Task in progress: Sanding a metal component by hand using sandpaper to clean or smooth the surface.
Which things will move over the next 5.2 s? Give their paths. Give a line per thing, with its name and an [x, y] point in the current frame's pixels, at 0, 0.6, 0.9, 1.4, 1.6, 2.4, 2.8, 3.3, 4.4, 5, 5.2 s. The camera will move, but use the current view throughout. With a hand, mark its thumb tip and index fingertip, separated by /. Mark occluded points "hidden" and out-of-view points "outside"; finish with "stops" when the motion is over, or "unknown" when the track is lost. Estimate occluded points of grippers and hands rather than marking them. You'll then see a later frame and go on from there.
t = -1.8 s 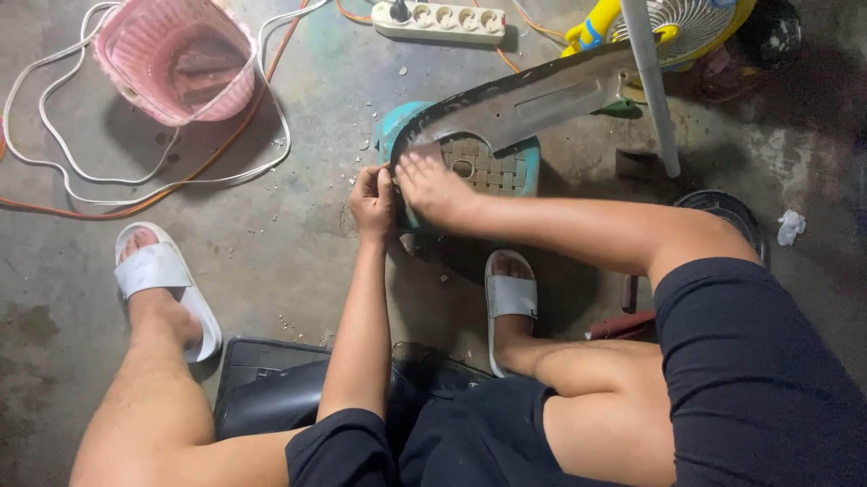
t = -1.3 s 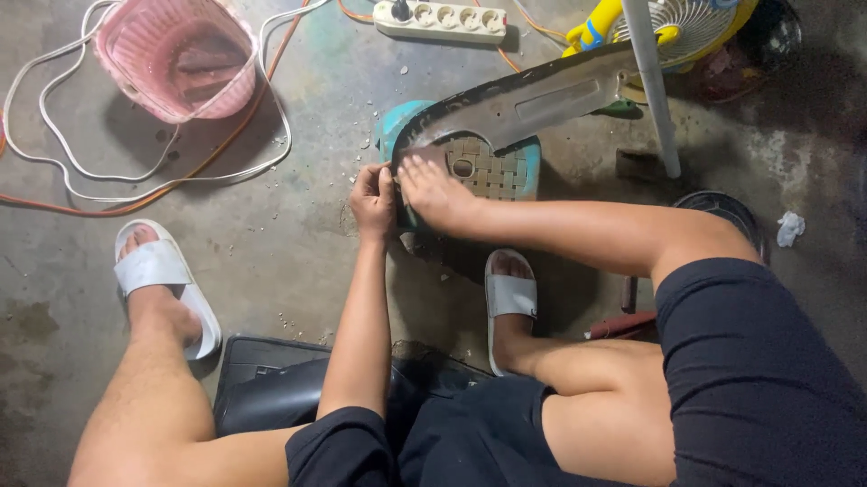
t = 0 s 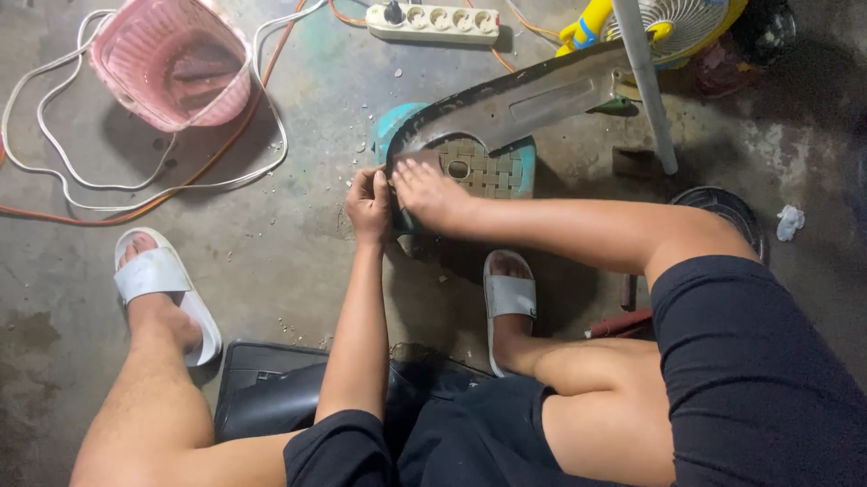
brown sandpaper piece: [419, 161] [421, 156] [422, 159] [424, 151] [429, 138] [419, 166] [423, 154] [429, 140] [426, 146] [429, 154] [430, 158]
right hand: [403, 194]/[393, 171] [409, 190]/[394, 167] [408, 193]/[393, 170] [409, 185]/[397, 161] [418, 169]/[402, 146] [413, 199]/[396, 177] [406, 185]/[399, 161] [415, 176]/[404, 153] [406, 172]/[400, 149] [421, 172]/[412, 151] [421, 199]/[408, 172]

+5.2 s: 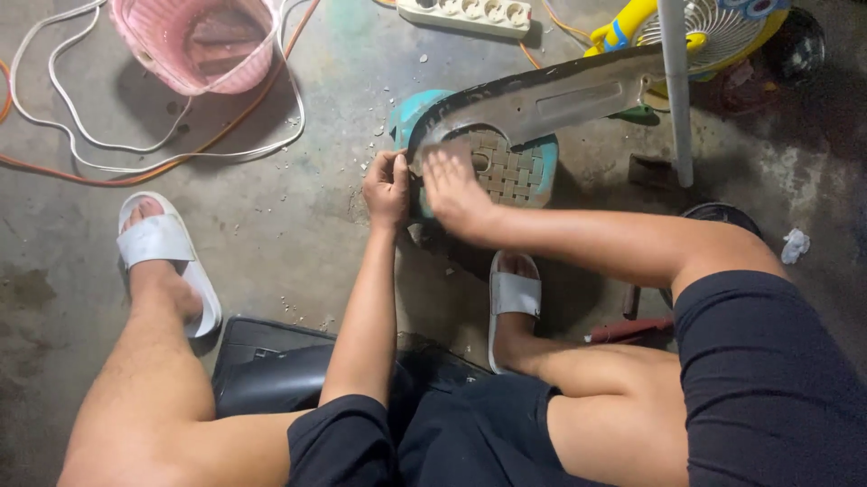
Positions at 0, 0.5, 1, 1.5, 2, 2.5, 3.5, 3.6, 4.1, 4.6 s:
brown sandpaper piece: [450, 150] [463, 120] [453, 140] [444, 146] [460, 115] [443, 149] [438, 149] [456, 123] [443, 150] [463, 123]
right hand: [437, 190]/[426, 162] [448, 161]/[436, 128] [441, 160]/[433, 135] [429, 181]/[419, 156] [444, 147]/[432, 120] [433, 184]/[421, 158] [428, 184]/[416, 160] [438, 147]/[434, 124] [427, 186]/[421, 162] [435, 152]/[436, 126]

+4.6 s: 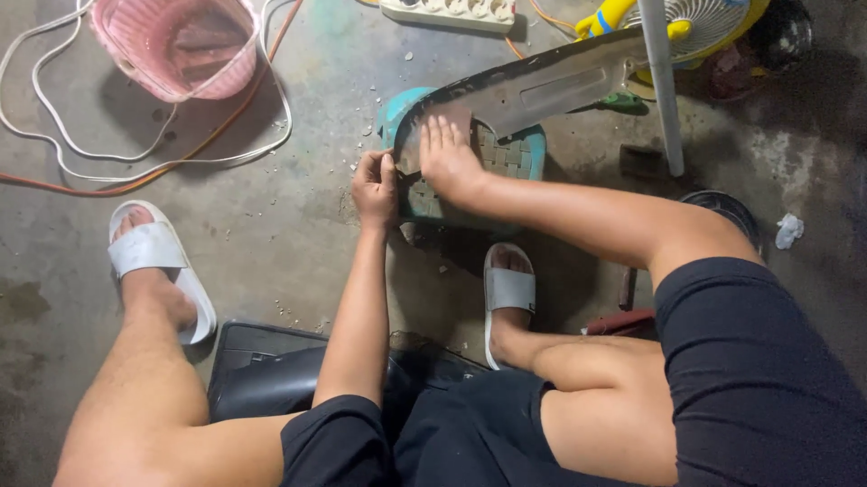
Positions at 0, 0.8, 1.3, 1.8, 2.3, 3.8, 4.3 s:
brown sandpaper piece: [451, 120] [440, 138] [436, 139] [445, 125] [455, 114] [436, 125] [442, 110]
right hand: [425, 151]/[424, 124] [428, 178]/[416, 149] [426, 180]/[413, 151] [423, 178]/[424, 133] [438, 144]/[436, 115] [419, 159]/[411, 131] [429, 147]/[418, 120]

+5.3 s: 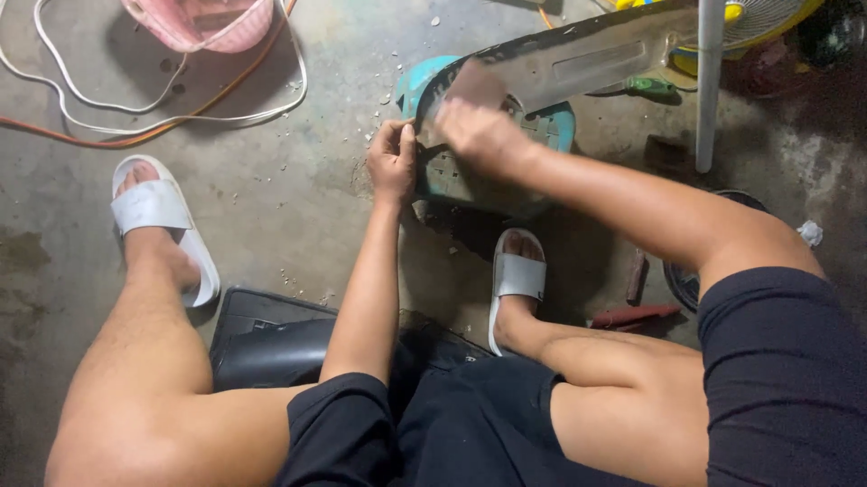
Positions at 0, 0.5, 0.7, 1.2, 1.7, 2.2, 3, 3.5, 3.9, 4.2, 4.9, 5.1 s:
long curved metal chain guard: [546, 66] [543, 64] [543, 59] [550, 60] [550, 57] [554, 55] [553, 51] [550, 44] [552, 55] stops
brown sandpaper piece: [474, 89] [464, 101] [468, 118] [461, 107] [459, 101] [463, 111] [463, 106] [461, 100] [460, 95] [465, 83] [464, 92] [465, 83]
right hand: [452, 125]/[439, 109] [445, 142]/[428, 123] [440, 153]/[424, 134] [439, 140]/[420, 131] [437, 137]/[423, 129] [430, 142]/[420, 130] [428, 137]/[422, 124] [427, 135]/[422, 118] [428, 134]/[421, 118] [433, 130]/[423, 113] [436, 129]/[426, 112] [436, 121]/[427, 103]

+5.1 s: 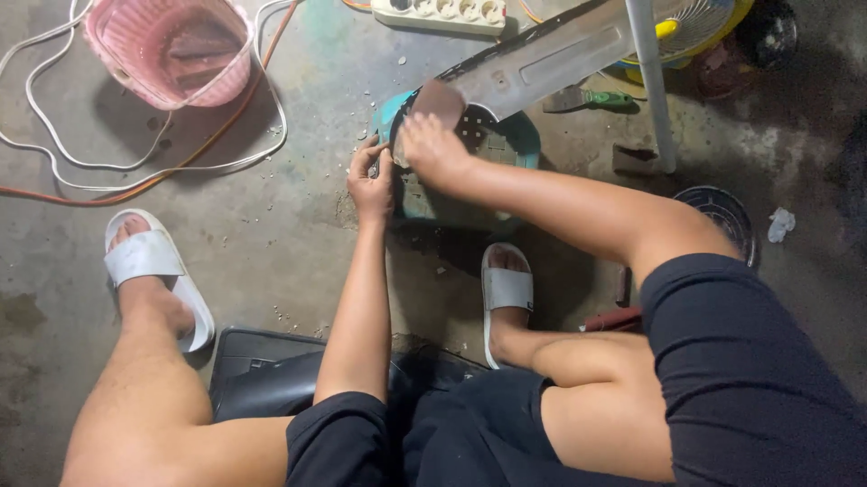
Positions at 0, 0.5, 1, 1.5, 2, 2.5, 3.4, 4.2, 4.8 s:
brown sandpaper piece: [438, 104] [438, 129] [439, 115] [443, 96] [431, 122] [433, 126] [433, 120] [431, 122] [433, 105]
right hand: [414, 142]/[404, 126] [410, 171]/[403, 152] [412, 149]/[404, 135] [413, 129]/[405, 114] [409, 161]/[399, 146] [407, 161]/[397, 148] [419, 162]/[402, 148] [417, 160]/[397, 147] [428, 149]/[414, 146]

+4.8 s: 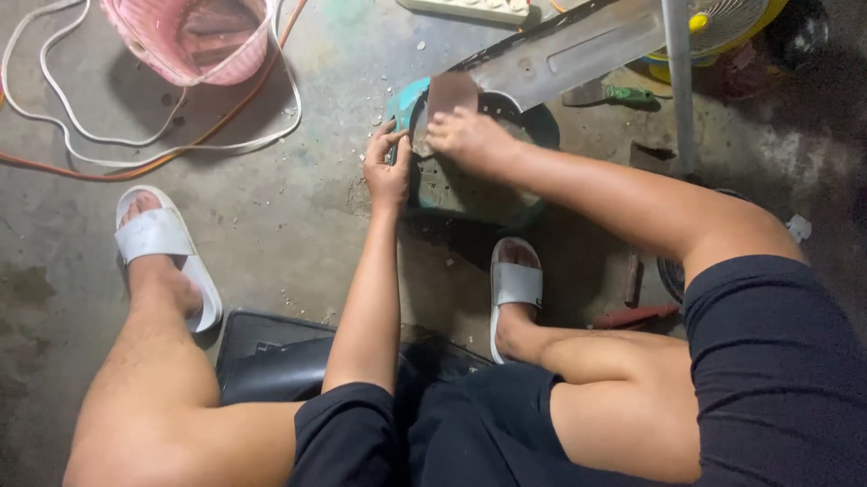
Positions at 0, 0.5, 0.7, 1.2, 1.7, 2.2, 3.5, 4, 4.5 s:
brown sandpaper piece: [452, 96] [452, 107] [458, 96] [470, 80] [479, 73] [464, 98] [459, 117] [462, 92] [454, 109]
right hand: [444, 141]/[430, 137] [458, 147]/[432, 149] [452, 136]/[432, 136] [453, 120]/[437, 118] [451, 113]/[436, 97] [437, 128]/[429, 116] [403, 208]/[423, 143] [402, 175]/[429, 110] [409, 197]/[425, 126]

